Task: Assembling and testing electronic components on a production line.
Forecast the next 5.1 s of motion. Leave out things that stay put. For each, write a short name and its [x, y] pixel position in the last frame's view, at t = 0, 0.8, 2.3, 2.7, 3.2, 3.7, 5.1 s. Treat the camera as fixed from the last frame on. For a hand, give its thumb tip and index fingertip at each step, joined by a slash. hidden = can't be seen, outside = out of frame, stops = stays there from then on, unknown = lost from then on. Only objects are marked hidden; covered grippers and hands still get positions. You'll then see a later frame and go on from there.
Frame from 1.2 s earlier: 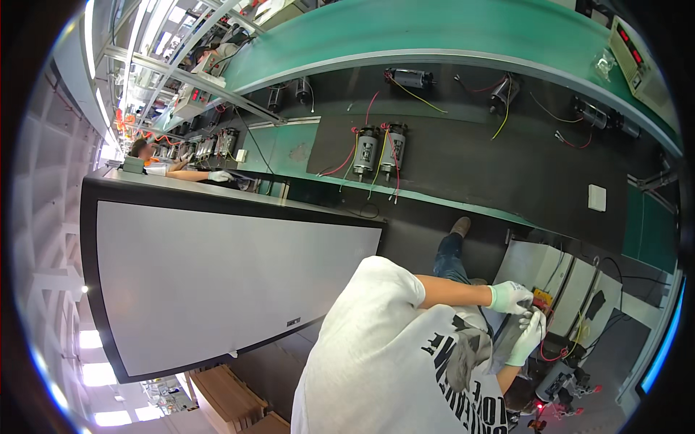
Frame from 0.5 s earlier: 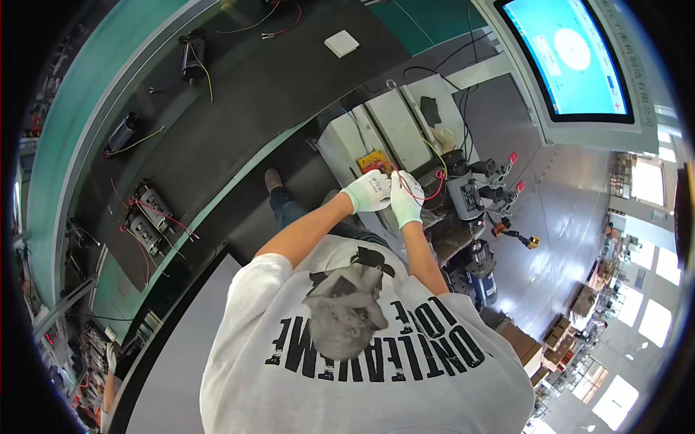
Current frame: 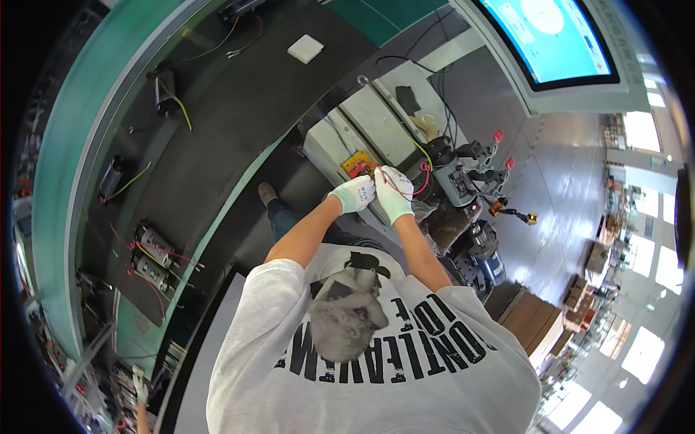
cylindrical motor with red and yellow leads: [165, 91] [165, 91] [165, 91] [165, 91] [181, 94] [196, 98] [167, 202]
left hand: [363, 200]/[364, 196] [273, 161]/[275, 156] [208, 229]/[209, 227] [267, 301]/[269, 302] [278, 323]/[282, 322] [285, 311]/[289, 310] [223, 208]/[223, 204]
right hand: [378, 170]/[381, 175] [336, 184]/[336, 195] [224, 96]/[235, 79] [187, 98]/[202, 87] [188, 72]/[205, 64] [199, 95]/[215, 78] [316, 189]/[313, 190]

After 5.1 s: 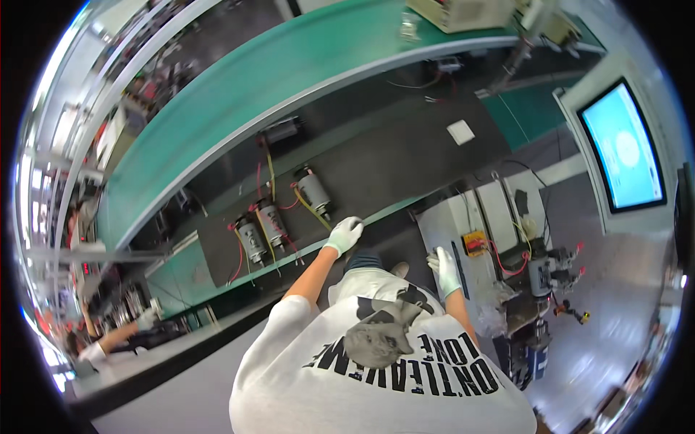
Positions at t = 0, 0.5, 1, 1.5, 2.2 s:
left hand: [360, 224]/[359, 221] [445, 169]/[449, 157] [450, 152]/[459, 137] [459, 145]/[460, 134] [533, 237]/[542, 231]
right hand: [440, 248]/[435, 248] [466, 255]/[457, 261] [465, 250]/[455, 260] [468, 248]/[459, 258] [455, 317]/[447, 319]

